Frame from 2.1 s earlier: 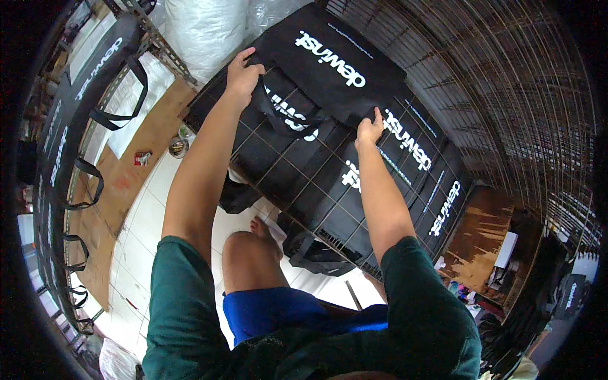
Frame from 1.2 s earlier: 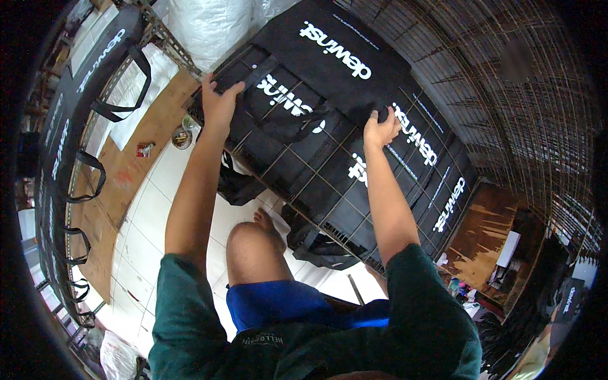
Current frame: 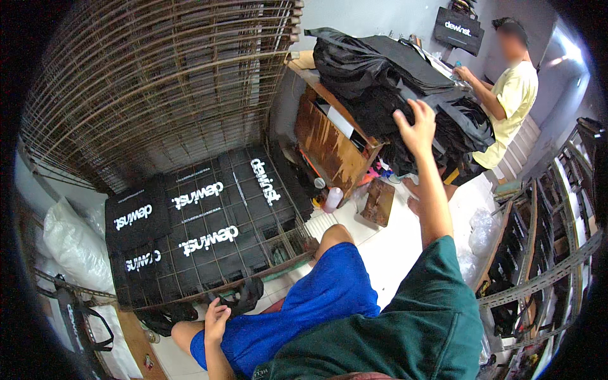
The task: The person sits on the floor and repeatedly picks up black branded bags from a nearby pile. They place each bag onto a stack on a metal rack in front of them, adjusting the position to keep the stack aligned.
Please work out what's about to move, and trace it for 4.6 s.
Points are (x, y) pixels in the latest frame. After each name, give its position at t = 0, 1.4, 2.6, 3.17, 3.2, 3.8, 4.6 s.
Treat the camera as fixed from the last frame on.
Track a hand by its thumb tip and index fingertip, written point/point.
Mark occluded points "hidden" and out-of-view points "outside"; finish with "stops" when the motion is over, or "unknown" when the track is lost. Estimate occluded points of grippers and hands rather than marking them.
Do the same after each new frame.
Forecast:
black dewinst tote bag: hidden hidden (337, 143) (86, 251) (85, 255) (140, 271) (141, 269)
left hand: (229, 311)/(219, 299) (221, 310)/(212, 302) (221, 259)/(271, 225) (73, 328)/(63, 309) (69, 332)/(57, 312) (142, 324)/(140, 322) (138, 324)/(134, 319)
right hand: (399, 113)/(414, 96) (475, 88)/(454, 99) outside (95, 186)/(96, 167) (95, 193)/(93, 175) (180, 266)/(181, 246) (182, 266)/(184, 248)

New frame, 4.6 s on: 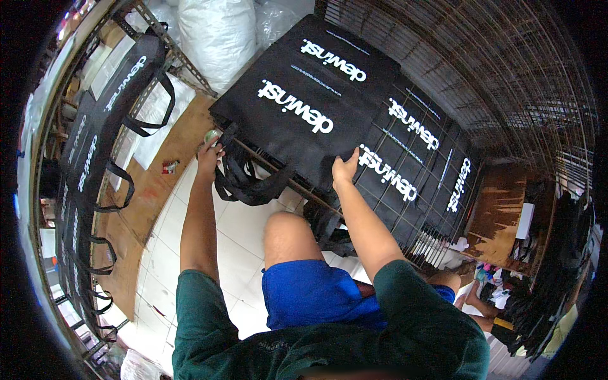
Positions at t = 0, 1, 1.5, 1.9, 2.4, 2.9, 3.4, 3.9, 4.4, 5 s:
left hand: (218, 146)/(219, 136) (222, 138)/(218, 130) (325, 226)/(313, 196) (348, 235)/(347, 231) (386, 306)/(391, 266) (388, 267)/(395, 257) (371, 265)/(371, 251) (373, 260)/(374, 245) (429, 277)/(427, 263) (393, 298)/(408, 252)
right hand: (339, 159)/(359, 148) (342, 158)/(360, 147) (340, 168)/(355, 153) (396, 214)/(402, 205) (454, 269)/(458, 263) (445, 270)/(447, 265) (545, 309)/(552, 302) unknown

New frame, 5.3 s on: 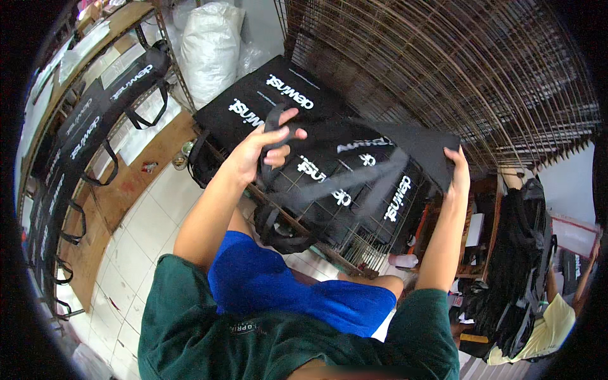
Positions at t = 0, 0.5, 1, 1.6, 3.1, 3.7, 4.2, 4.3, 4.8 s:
black dewinst tote bag: (375, 147) (350, 147) (346, 143) stops
left hand: (286, 131)/(295, 115) (309, 161)/(304, 149) (314, 172)/(311, 158) (310, 169)/(303, 154) (320, 292)/(326, 270) (303, 280)/(303, 260) (302, 277)/(302, 257) stops
right hand: (446, 150)/(445, 136) (376, 186)/(389, 181) (378, 183)/(390, 176) (379, 182)/(390, 177) (351, 256)/(359, 244) (343, 266)/(349, 254) (383, 271)/(394, 257) (423, 276)/(437, 262) (549, 308)/(545, 302)

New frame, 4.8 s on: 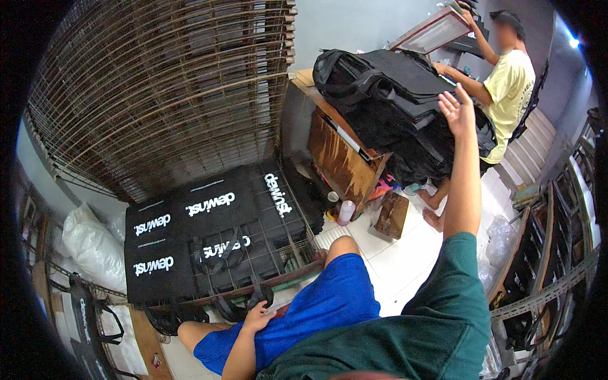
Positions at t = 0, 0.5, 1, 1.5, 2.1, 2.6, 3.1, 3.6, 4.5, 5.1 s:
black dewinst tote bag: hidden (432, 57) (405, 69) (193, 222) (218, 247) (224, 253) (222, 249) stops
left hand: (277, 313)/(265, 302) (269, 311)/(259, 301) (290, 256)/(304, 250) (140, 308)/(165, 278) (208, 291)/(200, 287) (216, 296)/(206, 294) (215, 294)/(203, 292) (213, 294)/(201, 293) (297, 319)/(287, 314) (290, 304)/(282, 304)
right hand: (459, 86)/(454, 88) (492, 98)/(466, 102) (445, 46)/(441, 31) (191, 165)/(181, 147) (270, 247)/(268, 226) (274, 250)/(274, 231) (273, 246)/(276, 230) (273, 245)/(277, 231) (295, 289)/(289, 280) (300, 286)/(294, 276)

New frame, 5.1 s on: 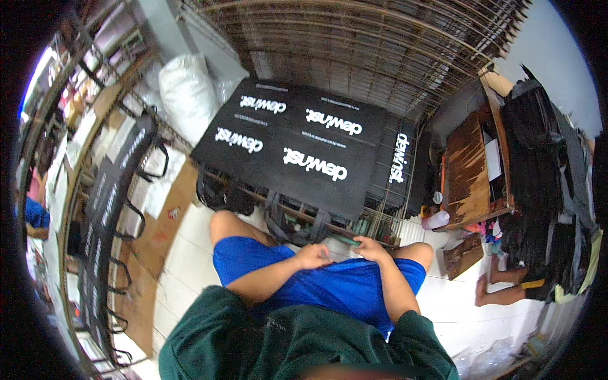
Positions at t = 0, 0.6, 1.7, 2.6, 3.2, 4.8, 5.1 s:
black dewinst tote bag: hidden hidden hidden (578, 167) (459, 78) (312, 181) (330, 211)
left hand: (332, 261)/(325, 254) (331, 263)/(324, 256) (321, 259)/(319, 251) (315, 254)/(313, 247) (287, 156)/(290, 138) (188, 94)/(219, 73) (230, 178)/(242, 149)
right hand: (353, 252)/(355, 239) (351, 251)/(352, 239) (453, 207)/(476, 196) unknown

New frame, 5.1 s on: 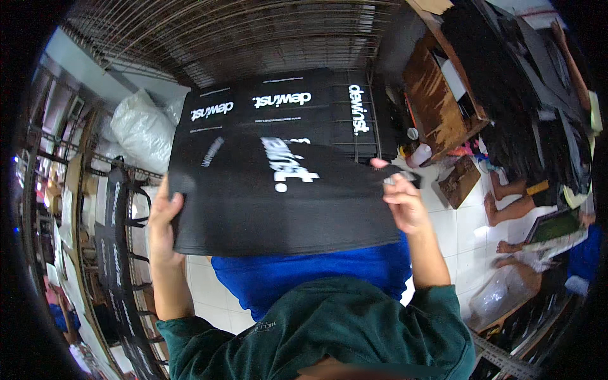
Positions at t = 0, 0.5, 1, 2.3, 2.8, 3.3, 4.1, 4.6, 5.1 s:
black dewinst tote bag: (283, 185) (361, 77) (356, 108) stops
hinged wire rack shelf: (237, 33) (237, 33) (237, 33) (237, 33) (237, 33) (288, 16) (288, 120) (278, 127) (278, 127)
left hand: (181, 191)/(186, 161) (298, 72)/(305, 60) (329, 140)/(323, 128) (291, 117)/(284, 109) outside outside (261, 178)/(259, 177) (282, 188)/(283, 188) (314, 228)/(307, 214)
right hand: (395, 197)/(381, 161) (442, 92)/(435, 77) (410, 146)/(412, 139) (401, 140)/(402, 133) (400, 140)/(400, 132) (401, 139)/(400, 132) (429, 154)/(429, 154) (431, 166)/(434, 163) (424, 160)/(425, 157)

